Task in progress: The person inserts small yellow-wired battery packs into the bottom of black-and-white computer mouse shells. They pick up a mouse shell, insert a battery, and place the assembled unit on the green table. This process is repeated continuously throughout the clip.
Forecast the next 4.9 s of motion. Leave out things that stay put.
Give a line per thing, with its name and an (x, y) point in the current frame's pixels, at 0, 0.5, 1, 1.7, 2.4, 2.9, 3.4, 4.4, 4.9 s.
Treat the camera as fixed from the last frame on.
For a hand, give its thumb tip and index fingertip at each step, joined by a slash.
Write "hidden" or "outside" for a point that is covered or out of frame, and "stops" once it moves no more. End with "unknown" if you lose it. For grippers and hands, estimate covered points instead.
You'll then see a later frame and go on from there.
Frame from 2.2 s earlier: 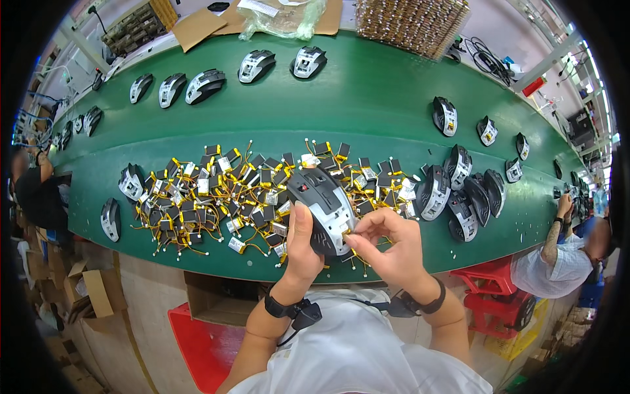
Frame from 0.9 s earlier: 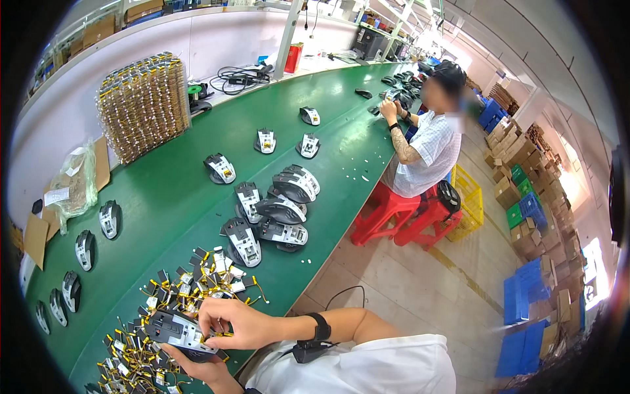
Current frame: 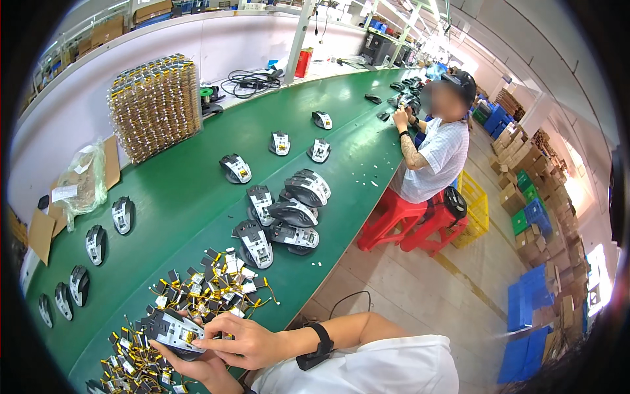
black-and-white mouse shell: (176, 333) (176, 334) (176, 336) (174, 332) (177, 285) (178, 220) (196, 180) (206, 187) (206, 187)
black-and-white mouse shell: (123, 215) (123, 215) (123, 215) (123, 215) (123, 215) (123, 215) (137, 197) (149, 223) (198, 308)
yellow-wired battery pack: (192, 338) (196, 339) (197, 341) (193, 337) (194, 295) (187, 231) (209, 184) hidden hidden
yellow-wired battery pack: hidden hidden hidden hidden hidden hidden hidden (231, 246) (230, 283)
left hand: (153, 340)/(165, 315) (154, 343)/(163, 314) (154, 344)/(160, 316) (150, 344)/(157, 314) (142, 299)/(132, 272) (145, 213)/(152, 208) (155, 190)/(139, 183) (145, 231)/(141, 215) (164, 318)/(185, 283)
right hand: (220, 351)/(197, 341) (228, 351)/(208, 341) (222, 346)/(203, 339) (215, 353)/(202, 338) (191, 326)/(167, 257) (193, 240)/(167, 198) (212, 192)/(200, 165) (231, 235)/(224, 234) (233, 275)/(231, 276)

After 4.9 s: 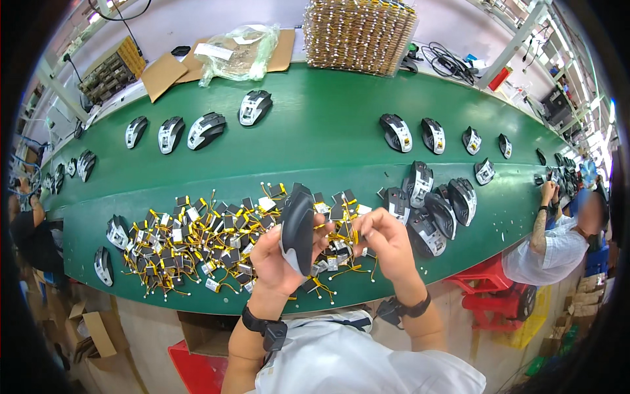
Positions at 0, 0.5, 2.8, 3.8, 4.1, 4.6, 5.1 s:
black-and-white mouse shell: (298, 229) (303, 242) (298, 240) (295, 234) (299, 236) stops
yellow-wired battery pack: (356, 234) (339, 253) (319, 275) hidden hidden hidden hidden
left hand: (272, 226)/(316, 206) (277, 245)/(317, 226) (272, 245)/(280, 199) (263, 230)/(283, 214) stops
right hand: (365, 230)/(362, 229) (351, 254)/(346, 248) (320, 281)/(317, 274) (313, 266)/(313, 262) (314, 268)/(314, 264) (315, 271)/(313, 267) (317, 266)/(316, 263)

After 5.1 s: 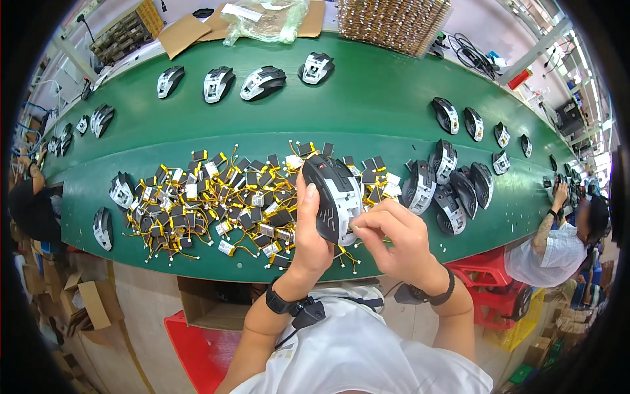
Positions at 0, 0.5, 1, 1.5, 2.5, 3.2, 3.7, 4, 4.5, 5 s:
black-and-white mouse shell: (333, 200) (331, 200) (337, 203) (335, 203) (344, 203) (322, 208) (323, 213) (327, 215) (322, 200) (322, 196)
yellow-wired battery pack: hidden hidden hidden hidden hidden (353, 249) (368, 239) (376, 233) (390, 223) (368, 220)
left hand: (305, 185)/(326, 168) (302, 188)/(324, 170) (311, 188)/(331, 172) (310, 190)/(328, 171) (326, 196)/(331, 159) (290, 222)/(324, 176) (300, 229)/(303, 169) (308, 234)/(297, 174) (292, 205)/(307, 163) (292, 199)/(315, 166)
right hand: (358, 228)/(359, 223) (356, 229)/(358, 224) (357, 237)/(360, 231) (357, 236)/(361, 229) (352, 251)/(355, 240) (347, 248)/(331, 244) (348, 253)/(329, 249) (347, 252)/(327, 248) (382, 231)/(391, 201) (366, 233)/(383, 203)

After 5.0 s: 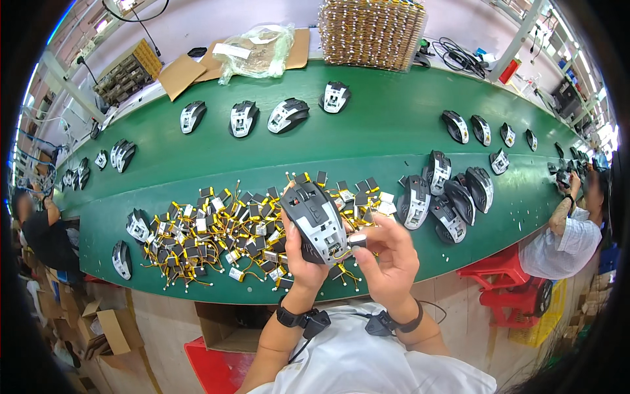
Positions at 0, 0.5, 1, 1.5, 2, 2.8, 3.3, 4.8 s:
black-and-white mouse shell: (315, 222) (317, 220) (318, 218) (328, 223) (308, 220) (305, 218) (307, 217) (345, 206)
yellow-wired battery pack: (356, 240) (337, 247) (331, 242) (343, 251) (333, 244) (322, 236) (324, 240) (353, 228)
left hand: (288, 227)/(307, 195) (290, 218)/(315, 195) (290, 215)/(322, 199) (298, 221)/(314, 199) (275, 218)/(289, 195) (273, 212)/(300, 197) (272, 211)/(299, 194) (313, 195)/(328, 175)
right hand: (356, 252)/(369, 223) (349, 254)/(344, 240) (346, 261)/(331, 244) (345, 256)/(353, 247) (330, 259)/(334, 242) (322, 271)/(321, 244) (328, 258)/(324, 241) (363, 241)/(358, 188)

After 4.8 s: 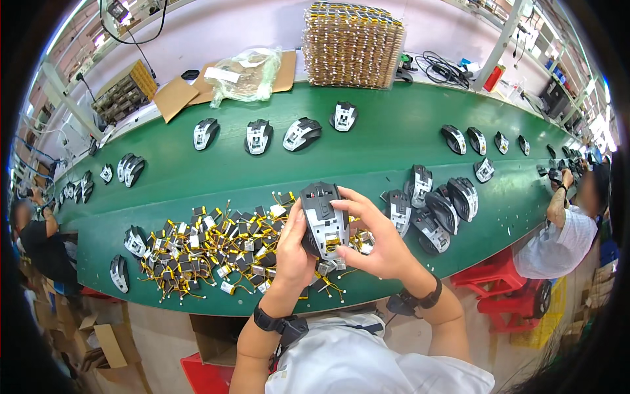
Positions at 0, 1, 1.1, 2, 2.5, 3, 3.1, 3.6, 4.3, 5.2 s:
black-and-white mouse shell: (325, 221) (370, 151) (387, 141) (369, 148) (343, 159) stops
black-and-white mouse shell: (344, 116) (344, 116) (344, 116) (342, 117) (220, 256) (229, 251) (233, 245) (255, 237) (267, 241) (256, 246)
yellow-wired battery pack: (332, 240) (376, 164) (390, 147) (373, 155) (349, 165) stops
yellow-wired battery pack: hidden hidden hidden hidden (296, 197) (311, 208) (305, 212) (317, 233) (327, 240) (332, 255)
left hand: (297, 212)/(311, 192) (310, 213)/(305, 185) (299, 219)/(298, 195) (249, 254)/(248, 228) (197, 252)/(225, 225) (213, 244)/(242, 219) (220, 237)/(251, 213) (241, 224)/(276, 204) (250, 229)/(286, 209) (245, 237)/(277, 211)
right hand: (344, 252)/(337, 204) (378, 173)/(373, 128) (392, 153)/(385, 125) (340, 122)/(345, 107) (305, 195)/(300, 189) (311, 204)/(315, 199) (313, 206)/(315, 202) (324, 233)/(320, 225) (326, 236)/(323, 233) (316, 270)/(303, 248)

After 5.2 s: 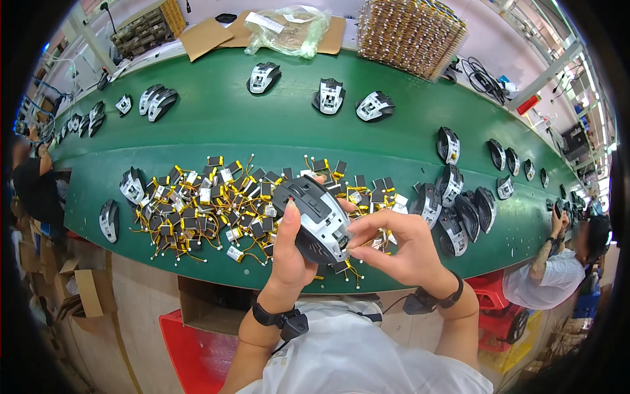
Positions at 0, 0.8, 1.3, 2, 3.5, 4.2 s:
black-and-white mouse shell: (313, 220) (322, 224) (321, 222) (311, 210) (303, 207) (314, 212)
yellow-wired battery pack: (379, 241) hidden hidden (375, 235) (370, 228) (364, 231)
left hand: (285, 203)/(321, 178) (291, 194)/(334, 190) (288, 192)/(335, 192) (284, 214)/(315, 160) (269, 206)/(311, 166) (280, 203)/(319, 170)
right hand: (357, 254)/(350, 228) (360, 264)/(351, 255) (359, 258)/(348, 249) (362, 241)/(363, 214) (362, 232)/(367, 206) (365, 234)/(356, 213)

